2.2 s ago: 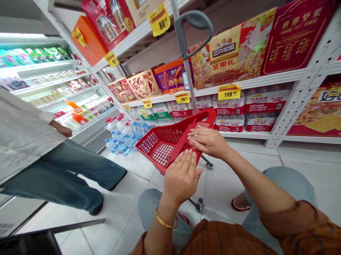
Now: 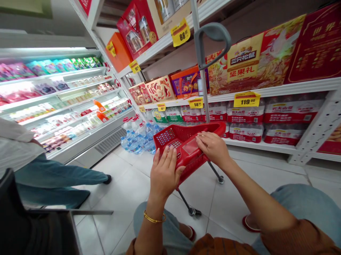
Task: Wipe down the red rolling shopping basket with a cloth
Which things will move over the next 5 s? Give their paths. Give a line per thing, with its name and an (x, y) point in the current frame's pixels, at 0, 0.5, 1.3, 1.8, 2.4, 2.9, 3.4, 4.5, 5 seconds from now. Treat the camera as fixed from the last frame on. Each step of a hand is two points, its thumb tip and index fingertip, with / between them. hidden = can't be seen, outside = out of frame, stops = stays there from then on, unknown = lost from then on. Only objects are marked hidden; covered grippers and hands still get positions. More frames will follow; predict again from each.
red rolling shopping basket: (185, 145) (181, 143) (181, 142) (180, 141) (176, 141) (177, 140) (178, 141) (177, 142) (175, 142)
left hand: (184, 165)/(179, 149) (206, 165)/(192, 146) (205, 165)/(192, 146) (200, 163)/(189, 145) (193, 162)/(185, 146) (192, 163)/(186, 146) (193, 163)/(185, 146) (180, 166)/(177, 149) (200, 158)/(191, 140)
right hand: (197, 139)/(195, 139) (192, 145)/(188, 143) (200, 137)/(197, 136) (203, 133)/(200, 134) (200, 132)/(197, 132) (188, 141)/(186, 143) (197, 135)/(194, 136) (201, 136)/(201, 139) (202, 136)/(201, 139)

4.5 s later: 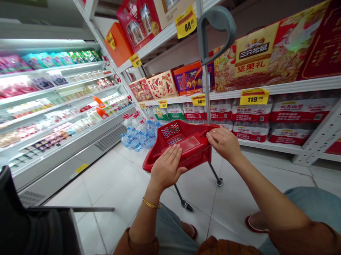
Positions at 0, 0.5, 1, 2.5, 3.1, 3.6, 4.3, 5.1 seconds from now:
left hand: (186, 167)/(182, 149) (208, 160)/(198, 139) (207, 162)/(196, 142) (204, 157)/(200, 142) (203, 156)/(199, 142) (204, 156)/(200, 142) (201, 153)/(201, 142) (200, 153)/(200, 142)
right hand: (208, 135)/(207, 139) (209, 135)/(208, 138) (196, 142)/(191, 140) (207, 138)/(204, 139) (220, 128)/(216, 130) (208, 138)/(202, 135) (214, 137)/(210, 136) (221, 129)/(215, 128)

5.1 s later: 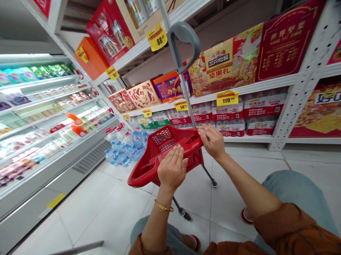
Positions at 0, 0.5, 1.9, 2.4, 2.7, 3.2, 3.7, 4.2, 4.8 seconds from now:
red rolling shopping basket: (169, 145) (169, 145) (172, 147) (168, 146) (168, 146) (166, 147) (168, 146) (166, 147) (163, 149)
left hand: (185, 159)/(184, 148) (184, 160)/(184, 147) (169, 165)/(170, 151) (195, 165)/(188, 145) stops
right hand: (201, 132)/(196, 132) (191, 142)/(190, 144) (195, 143)/(193, 147) (190, 153)/(184, 149) (190, 152)/(185, 150) (197, 142)/(192, 143) (197, 137)/(193, 140) (191, 149)/(187, 149) (191, 139)/(186, 130)

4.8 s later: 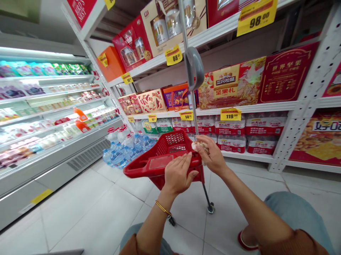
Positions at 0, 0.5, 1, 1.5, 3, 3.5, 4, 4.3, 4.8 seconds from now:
red rolling shopping basket: (170, 153) (170, 154) (172, 152) (172, 154) (183, 152) (189, 152) (193, 153) (194, 152) (199, 152)
small white cloth: (196, 147) (190, 156) (195, 158) (195, 159) (201, 155) (197, 167) (184, 171) (179, 171) (195, 166)
left hand: (198, 171)/(192, 154) (198, 163)/(189, 153) (198, 164)/(189, 154) (198, 165)/(189, 154) (199, 177)/(186, 152) (181, 179)/(184, 170) (170, 175)/(174, 169) (170, 175)/(171, 166) (185, 168)/(180, 152)
right hand: (198, 147)/(194, 138) (193, 154)/(187, 141) (194, 138)/(194, 137) (190, 142)/(187, 136) (202, 165)/(196, 154) (194, 174)/(190, 168) (181, 180)/(178, 171) (178, 180)/(173, 172) (196, 172)/(193, 164)

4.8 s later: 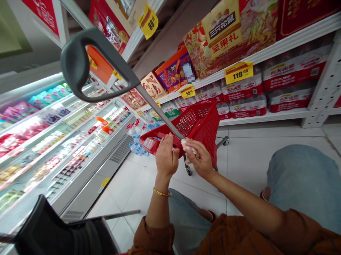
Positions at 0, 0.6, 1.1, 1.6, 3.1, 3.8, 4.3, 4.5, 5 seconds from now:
red rolling shopping basket: (191, 131) (192, 128) (194, 128) (197, 127) (202, 125) (201, 128) (198, 126) stops
small white cloth: (187, 146) (184, 140) (187, 139) (194, 142) (196, 140) (192, 144) (187, 146) (183, 143) (186, 146)
left hand: (177, 150)/(173, 135) (184, 148)/(181, 140) (182, 146)/(179, 137) (182, 148)/(182, 138) (185, 142)/(188, 135) (192, 157)/(196, 144) (183, 144)/(180, 136) (184, 147)/(182, 137) (181, 147)/(181, 137)
right hand: (189, 151)/(185, 144) (182, 148)/(183, 134) (186, 148)/(184, 137) (193, 150)/(193, 139) (195, 148)/(197, 138) (190, 154)/(192, 144) (185, 154)/(186, 144) (180, 151)/(181, 141) (186, 154)/(184, 145)

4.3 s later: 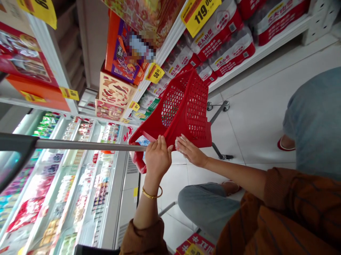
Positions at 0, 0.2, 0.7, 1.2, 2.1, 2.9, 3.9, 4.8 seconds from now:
small white cloth: (178, 143) (173, 142) (179, 142) (189, 141) (187, 143) (190, 143) (189, 138) (186, 133)
left hand: (171, 146)/(165, 136) (175, 149)/(167, 137) (172, 150)/(167, 138) (171, 149)/(168, 139) (172, 149)/(168, 139) (175, 148)/(168, 137) (180, 140)/(174, 129) (179, 140)/(175, 129)
right hand: (182, 152)/(176, 144) (174, 152)/(168, 142) (183, 150)/(176, 143) (192, 147)/(186, 140) (190, 148)/(185, 144) (194, 149)/(189, 144) (192, 144)/(186, 137) (189, 139)/(184, 130)

